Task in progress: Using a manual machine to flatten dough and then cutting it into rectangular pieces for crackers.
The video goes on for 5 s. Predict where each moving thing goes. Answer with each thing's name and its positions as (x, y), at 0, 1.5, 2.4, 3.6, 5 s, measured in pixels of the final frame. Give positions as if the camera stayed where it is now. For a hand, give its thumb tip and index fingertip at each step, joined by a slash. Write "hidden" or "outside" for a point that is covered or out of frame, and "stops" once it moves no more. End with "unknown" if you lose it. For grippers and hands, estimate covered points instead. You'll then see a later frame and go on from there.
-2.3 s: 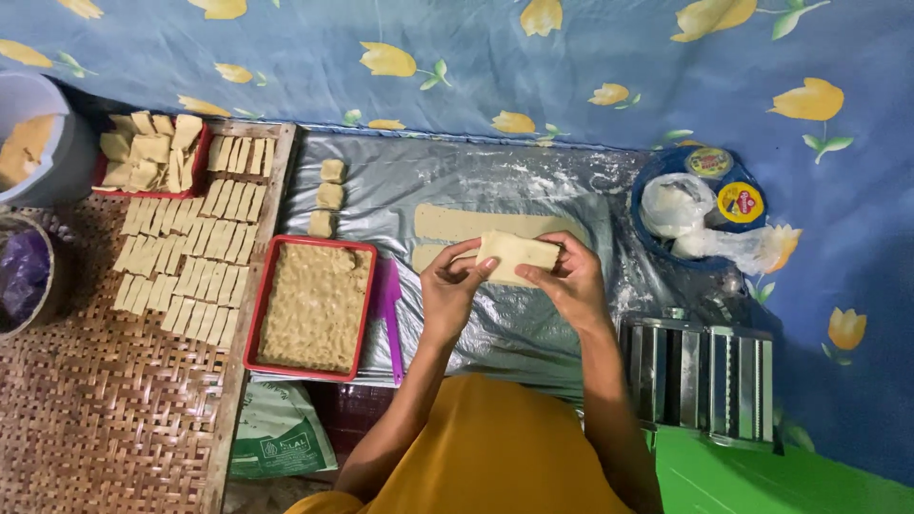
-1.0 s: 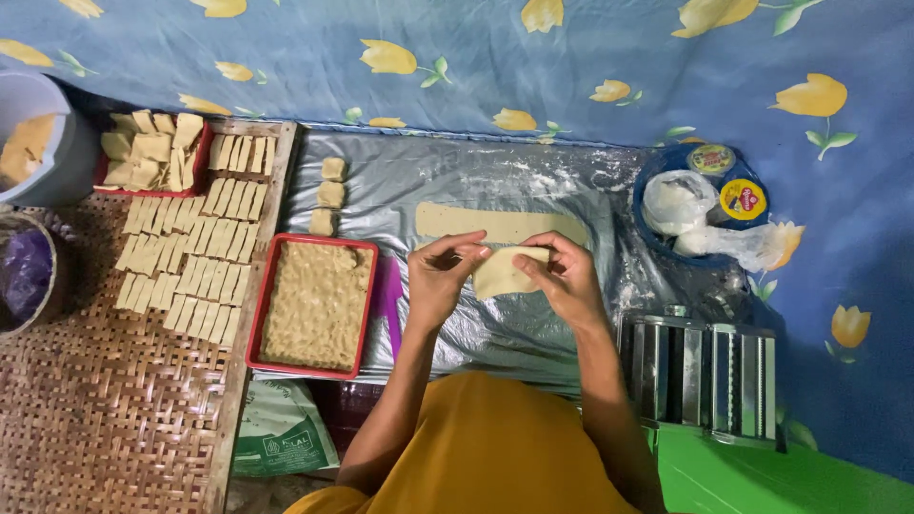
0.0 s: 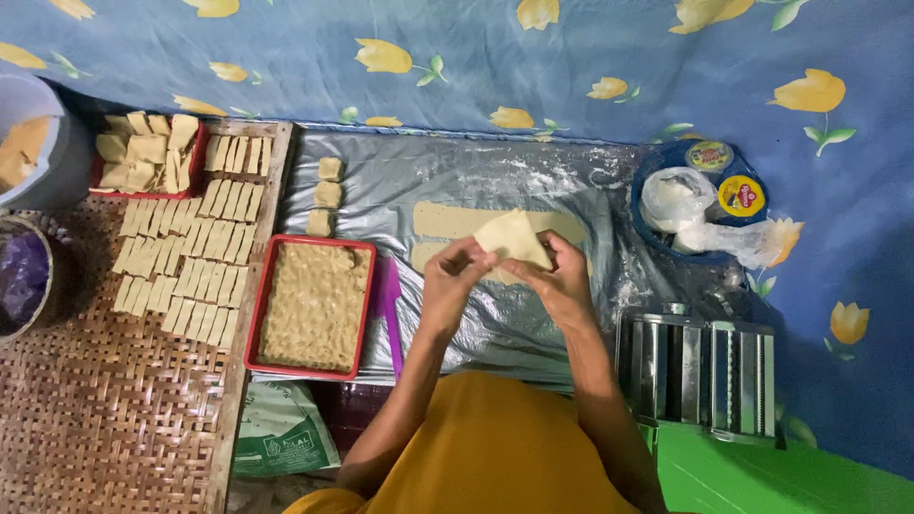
pale dough sheet: (511, 240) (507, 267) (514, 264) (510, 268) (516, 259)
left hand: (494, 260)/(492, 244) (496, 253)/(507, 248) (509, 262)/(509, 257) (494, 252)/(488, 227) (502, 253)/(502, 244)
right hand: (508, 263)/(519, 241) (532, 253)/(533, 235) (537, 246)/(535, 243) (522, 257)/(521, 244) (507, 277)/(510, 252)

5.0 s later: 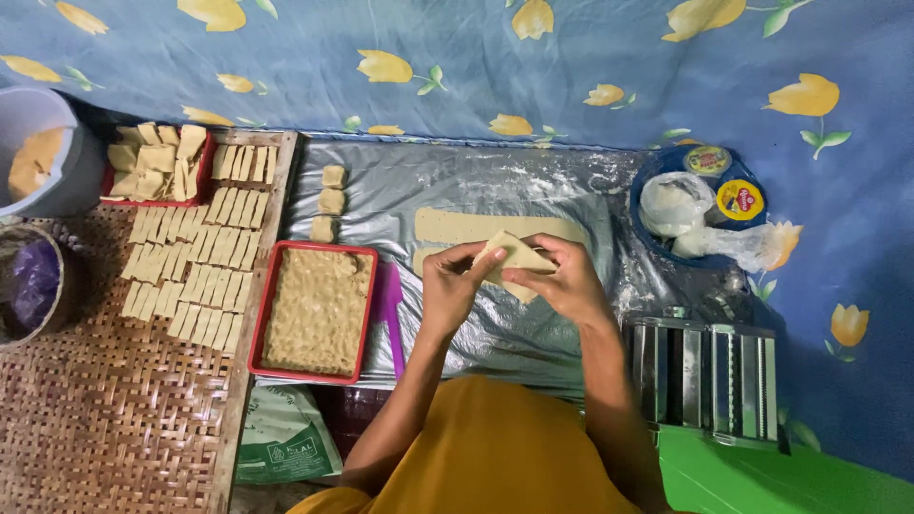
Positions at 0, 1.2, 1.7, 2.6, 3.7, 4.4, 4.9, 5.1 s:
pale dough sheet: (514, 260) (514, 259) (513, 260) (531, 255) (551, 339) (630, 406) (666, 417) (683, 408)
left hand: (499, 254)/(500, 245) (501, 258)/(505, 255) (498, 255)/(502, 254) (511, 270)/(516, 268) (537, 334)/(545, 326) (624, 398)/(629, 386) (646, 417)/(650, 387) (656, 408)/(661, 371)
right hand: (505, 277)/(508, 253) (518, 259)/(514, 248) (516, 261)/(511, 249) (548, 249)/(554, 230) (572, 348)/(570, 347) (633, 422)/(638, 406) (679, 424)/(676, 427) (700, 419)/(697, 408)

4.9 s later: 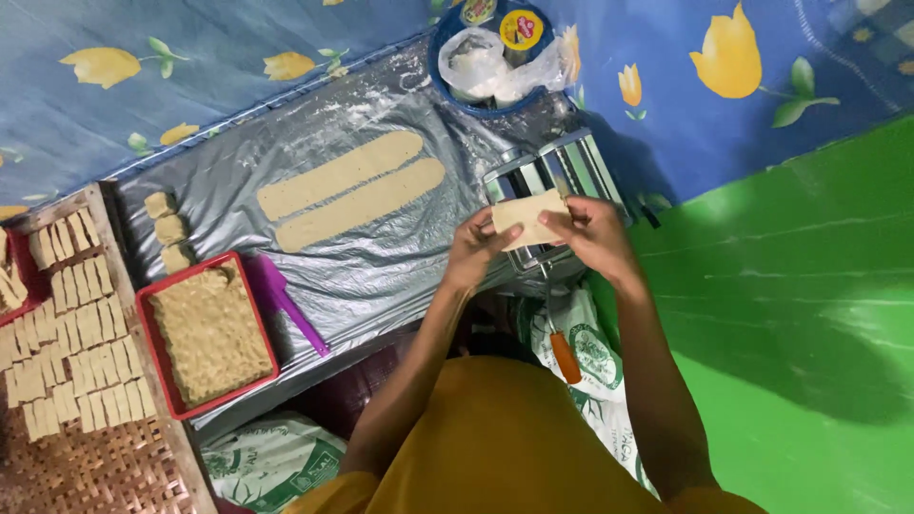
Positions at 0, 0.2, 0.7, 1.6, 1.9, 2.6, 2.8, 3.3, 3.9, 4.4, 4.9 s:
pale dough sheet: (530, 218) (541, 204) (547, 198) (563, 199) (563, 195) (565, 196) (556, 180) (551, 200) (551, 200) (551, 200) (534, 203)
crank handle with orange grip: (566, 357) (566, 357) (566, 357) (617, 320) (633, 301) (533, 329) (514, 335) (545, 344) (632, 306) (604, 304) (546, 317)
left hand: (518, 230)/(515, 205) (529, 219)/(521, 187) (537, 183)/(539, 156) (570, 179)/(573, 172) (569, 178)/(574, 171) (575, 177)/(581, 161) (545, 160)/(548, 134) (512, 218)/(530, 211) (520, 216)/(524, 209) (497, 214)/(510, 209) (474, 210)/(500, 204)
right hand: (544, 218)/(547, 223) (555, 203)/(553, 197) (548, 193)/(563, 195) (600, 307)/(612, 323) (615, 284)/(629, 302) (520, 312)/(533, 334) (495, 330)/(504, 336) (526, 340)/(546, 359) (603, 291)/(613, 311) (596, 308)/(591, 299) (529, 310)/(544, 333)

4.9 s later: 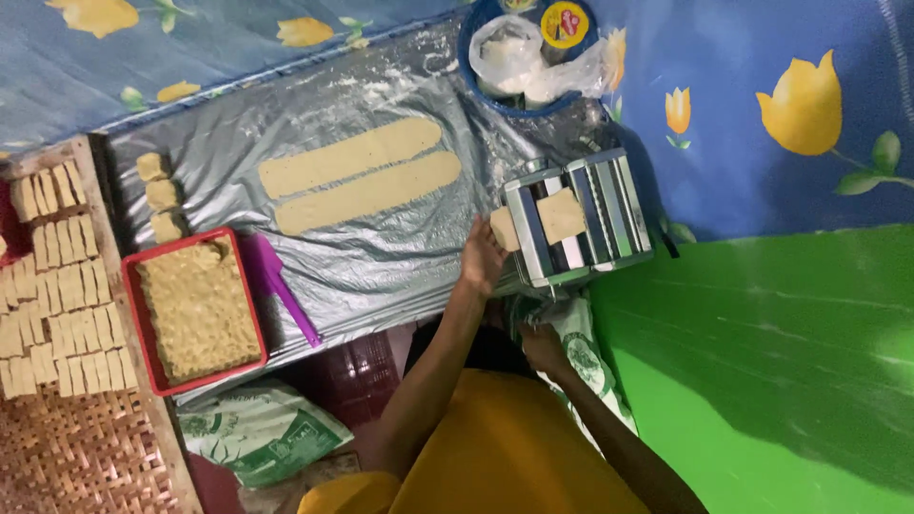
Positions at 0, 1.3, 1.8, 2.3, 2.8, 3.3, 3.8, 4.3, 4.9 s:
pale dough sheet: (540, 220) (501, 222) (492, 231) (487, 230) (483, 224) (481, 228) (470, 228) (459, 229) (447, 235)
crank handle with orange grip: (534, 334) (611, 344) (596, 323) (518, 337) (551, 353) (634, 325) (545, 322) (528, 353) (618, 304)
left hand: (478, 217)/(504, 214) (444, 217)/(475, 214) (432, 224)/(463, 221) (421, 232)/(454, 224) (414, 236)/(446, 227) (410, 235)/(439, 225) (398, 236)/(424, 227) (387, 240)/(415, 231) (367, 248)/(387, 241)
right hand: (518, 324)/(529, 350) (589, 333)/(606, 364) (588, 326)/(584, 315) (501, 327)/(520, 352) (524, 344)/(548, 369) (613, 308)/(619, 329) (530, 319)/(530, 314) (505, 344)/(530, 364) (595, 292)/(609, 307)

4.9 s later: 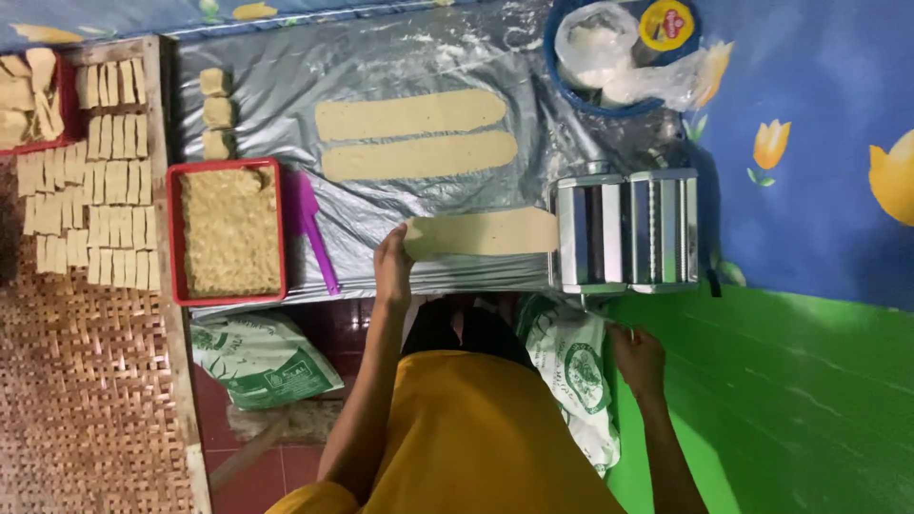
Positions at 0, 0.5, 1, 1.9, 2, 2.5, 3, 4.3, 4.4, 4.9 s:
pale dough sheet: (480, 233) (455, 233) (435, 236) (422, 212) (422, 214) (401, 208) (403, 209) stops
crank handle with orange grip: (633, 343) (631, 367) stops
left hand: (397, 226)/(418, 224) (371, 225)/(380, 229) (360, 218)/(371, 221) (348, 212)/(336, 199) (349, 218)/(333, 201) (356, 223)/(353, 199) (394, 234)/(360, 196) (377, 228)/(345, 192) (374, 229)/(346, 191) (364, 229)/(337, 194)
right hand: (613, 324)/(622, 343) (504, 274)/(517, 257) (507, 231)/(521, 233) (509, 204)/(515, 202) (511, 201)/(516, 198) (450, 209)/(460, 189) (426, 213)/(443, 182) (459, 206)/(479, 183) (462, 208)/(480, 188) (374, 276)/(373, 266)

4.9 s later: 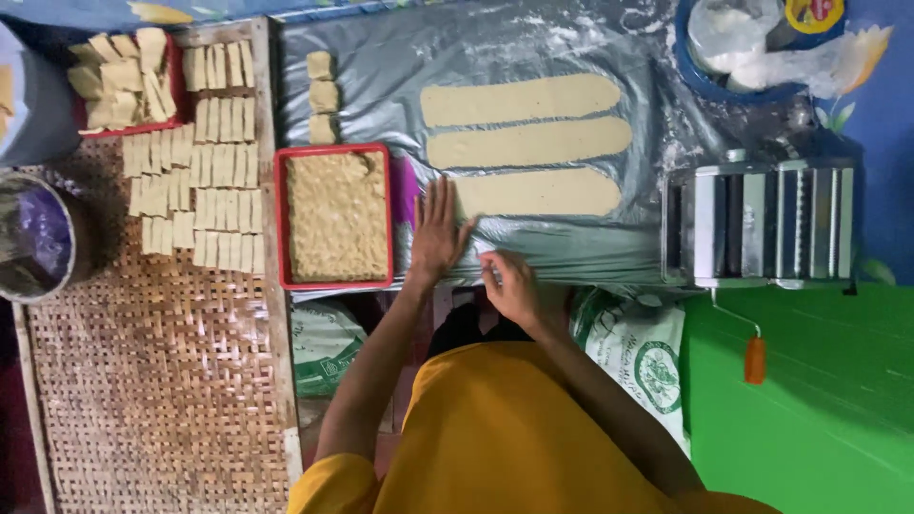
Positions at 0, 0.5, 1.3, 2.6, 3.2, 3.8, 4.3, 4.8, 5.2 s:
purple plastic spatula: (407, 197) (390, 217) (469, 237) (594, 205) (590, 205) (593, 242) (627, 279) (618, 273) (528, 245)
small dough scrap: hidden hidden hidden hidden (604, 196) (604, 196) (598, 199) (602, 204) (422, 228)
left hand: (473, 218)/(445, 181) (406, 240)/(396, 213) (395, 277)/(396, 263) (577, 232)/(585, 189) (578, 233)/(584, 189) (579, 230)/(583, 190) (594, 205)/(591, 181) (598, 213)/(596, 204) (419, 229)/(427, 229)
right hand: (487, 266)/(487, 256) (422, 266)/(429, 255) (461, 257)/(465, 254) (577, 231)/(597, 229) (577, 232)/(593, 234) (559, 281)/(595, 272) (622, 307)/(622, 311) (615, 298)/(611, 301) (528, 270)/(529, 272)

